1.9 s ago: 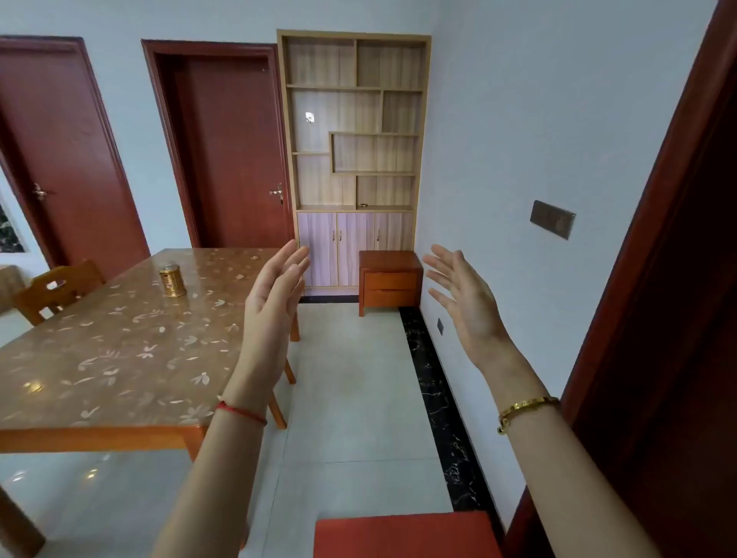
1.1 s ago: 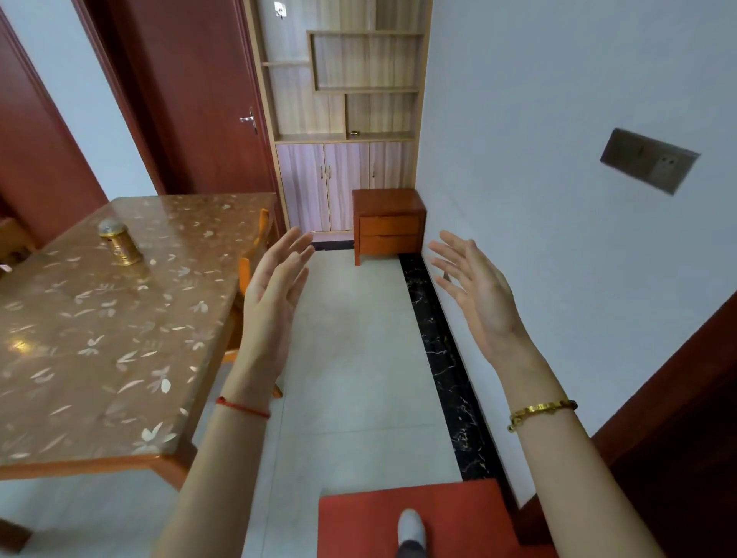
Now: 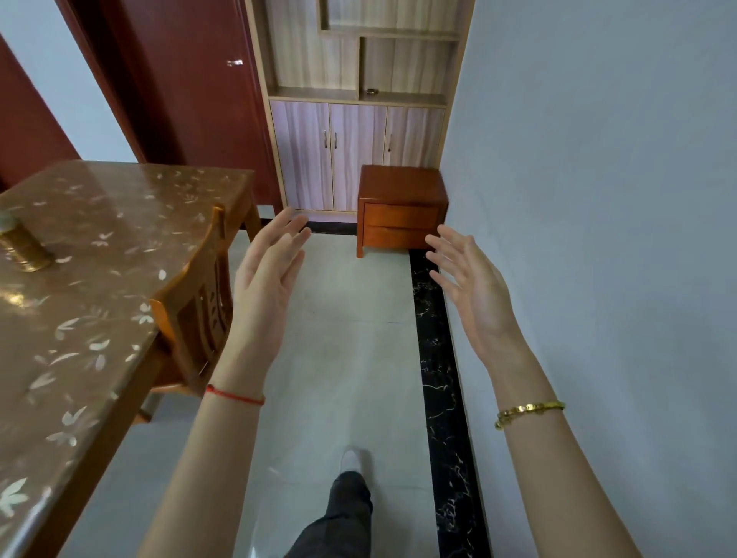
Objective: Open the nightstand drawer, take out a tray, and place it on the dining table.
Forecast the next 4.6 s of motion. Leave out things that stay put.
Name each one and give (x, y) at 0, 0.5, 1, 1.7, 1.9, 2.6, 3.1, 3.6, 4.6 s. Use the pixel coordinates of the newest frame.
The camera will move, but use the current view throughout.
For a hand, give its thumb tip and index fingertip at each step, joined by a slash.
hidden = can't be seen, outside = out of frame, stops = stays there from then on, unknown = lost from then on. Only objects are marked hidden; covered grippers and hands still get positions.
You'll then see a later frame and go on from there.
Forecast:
left hand: (285, 234)/(293, 208) (324, 136)/(329, 119) (351, 116)/(356, 105) (383, 95)/(384, 90) (382, 96)/(384, 92) (388, 121)/(389, 123) (394, 167)/(395, 168) (395, 199)/(394, 203) (396, 208)/(396, 207)
right hand: (466, 237)/(439, 226) (439, 145)/(427, 145) (436, 121)/(427, 124) (442, 96)/(433, 100) (437, 100)/(429, 105) (426, 125)/(421, 132) (418, 172)/(413, 178) (412, 202)/(412, 208) (413, 208)/(410, 212)

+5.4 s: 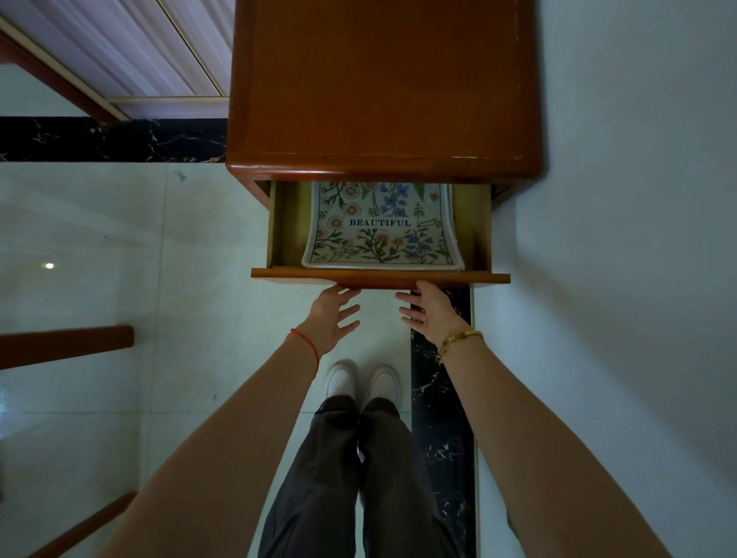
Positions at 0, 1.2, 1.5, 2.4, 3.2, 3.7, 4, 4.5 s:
floral tray printed BEAUTIFUL: (380, 223) (381, 217) (380, 218) (379, 217) (345, 263) (108, 175) hidden hidden
left hand: (343, 290)/(351, 286) (335, 239)/(341, 242) (317, 241)/(318, 234) (303, 242)/(309, 233) (218, 315)/(235, 290) outside unknown
right hand: (415, 280)/(408, 286) (432, 255)/(424, 261) (452, 238)/(442, 251) (457, 252)/(453, 251) (462, 317)/(449, 318) (439, 327)/(433, 288) unknown

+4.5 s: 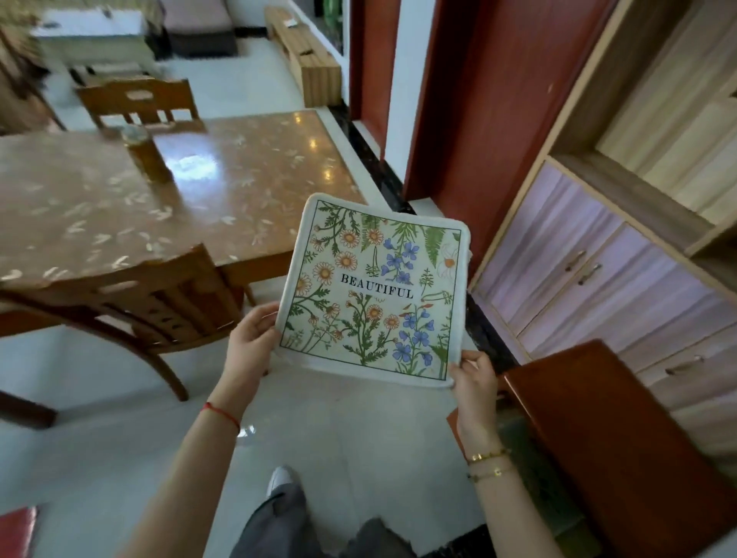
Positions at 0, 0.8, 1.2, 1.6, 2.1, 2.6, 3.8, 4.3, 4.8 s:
floral tray printed BEAUTIFUL: (375, 290) (170, 272) (143, 248) (152, 234) (175, 244) (180, 260) (189, 275) (192, 281) (188, 273)
left hand: (278, 333)/(285, 308) outside outside (15, 253)/(19, 236) (67, 245)/(75, 237) (78, 258)/(79, 249) (109, 220)/(109, 202) (123, 223)/(120, 208) (111, 234)/(99, 217)
right hand: (447, 364)/(453, 358) (203, 310)/(202, 303) (167, 262)/(170, 257) (173, 228)/(174, 225) (194, 223)/(191, 221) (197, 238)/(197, 234) (170, 203)/(176, 197) (171, 205)/(177, 197) (181, 208)/(191, 199)

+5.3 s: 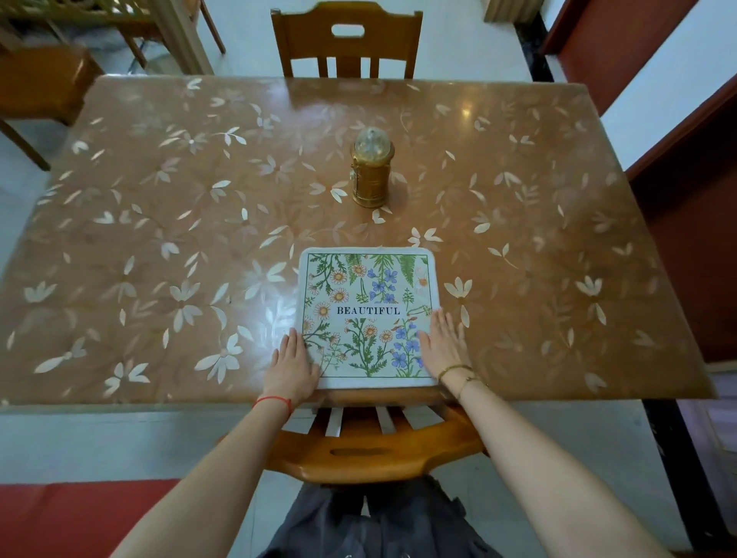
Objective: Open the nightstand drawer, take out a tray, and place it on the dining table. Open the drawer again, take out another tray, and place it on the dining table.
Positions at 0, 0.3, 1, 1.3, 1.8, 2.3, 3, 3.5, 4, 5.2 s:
left hand: (315, 359)/(295, 329) (329, 391)/(319, 354) (323, 377)/(318, 367) (351, 356)/(358, 334) (508, 497)/(520, 471) outside outside outside outside outside
right hand: (423, 330)/(436, 309) (408, 365)/(416, 339) (443, 346)/(433, 356) (489, 359)/(471, 354) outside outside outside outside outside outside

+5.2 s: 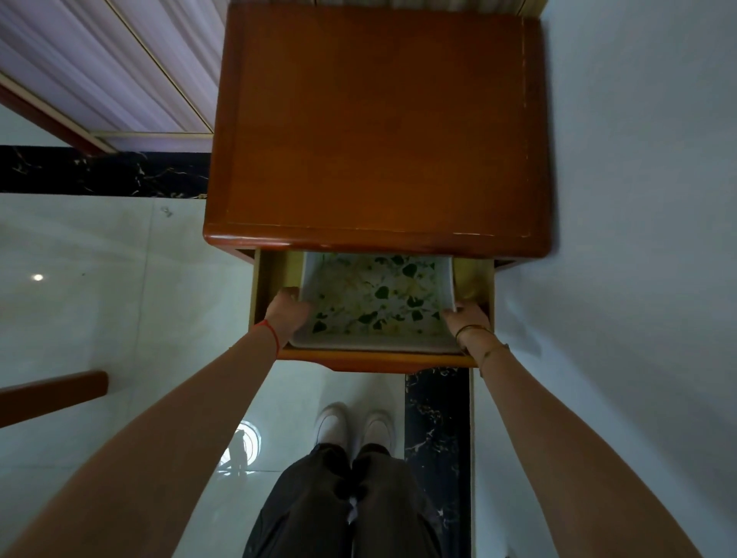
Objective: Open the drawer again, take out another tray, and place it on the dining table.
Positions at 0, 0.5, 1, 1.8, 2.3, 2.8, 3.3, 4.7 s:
tray with yellow flowers and green leaves: (375, 295) (372, 308) (337, 415) hidden hidden hidden hidden hidden
left hand: (315, 304)/(297, 296) (292, 322)/(297, 303) (173, 505)/(197, 423) unknown
right hand: (444, 309)/(450, 307) (458, 327)/(457, 319) (486, 456)/(477, 419) unknown

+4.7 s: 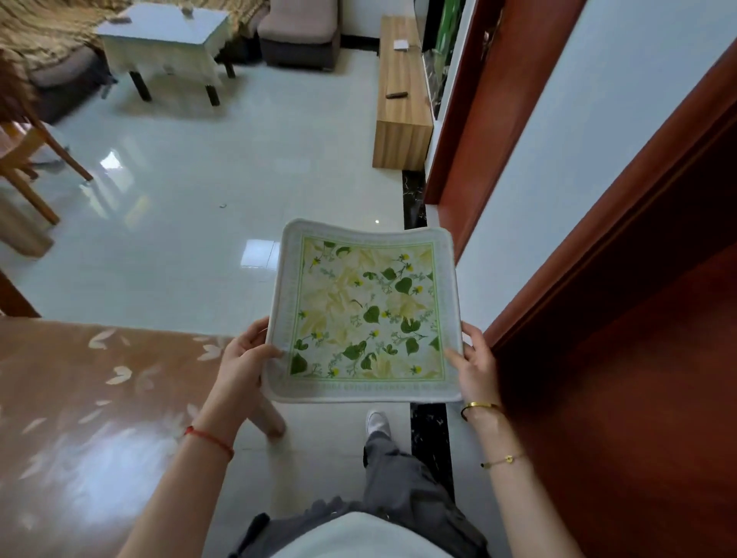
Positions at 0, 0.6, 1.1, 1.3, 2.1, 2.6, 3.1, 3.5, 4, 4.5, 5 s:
tray with yellow flowers and green leaves: (365, 312) (328, 194) (229, 146) (193, 134) (41, 112) outside outside outside outside outside outside
left hand: (280, 357)/(286, 322) (278, 240)/(265, 217) (195, 194)/(179, 173) (160, 182)/(139, 168) (37, 156)/(13, 156) outside outside outside outside outside outside
right hand: (444, 351)/(449, 325) (394, 203)/(390, 187) (287, 144)/(282, 131) (251, 130)/(246, 119) (104, 102)/(85, 88) outside outside outside outside outside outside

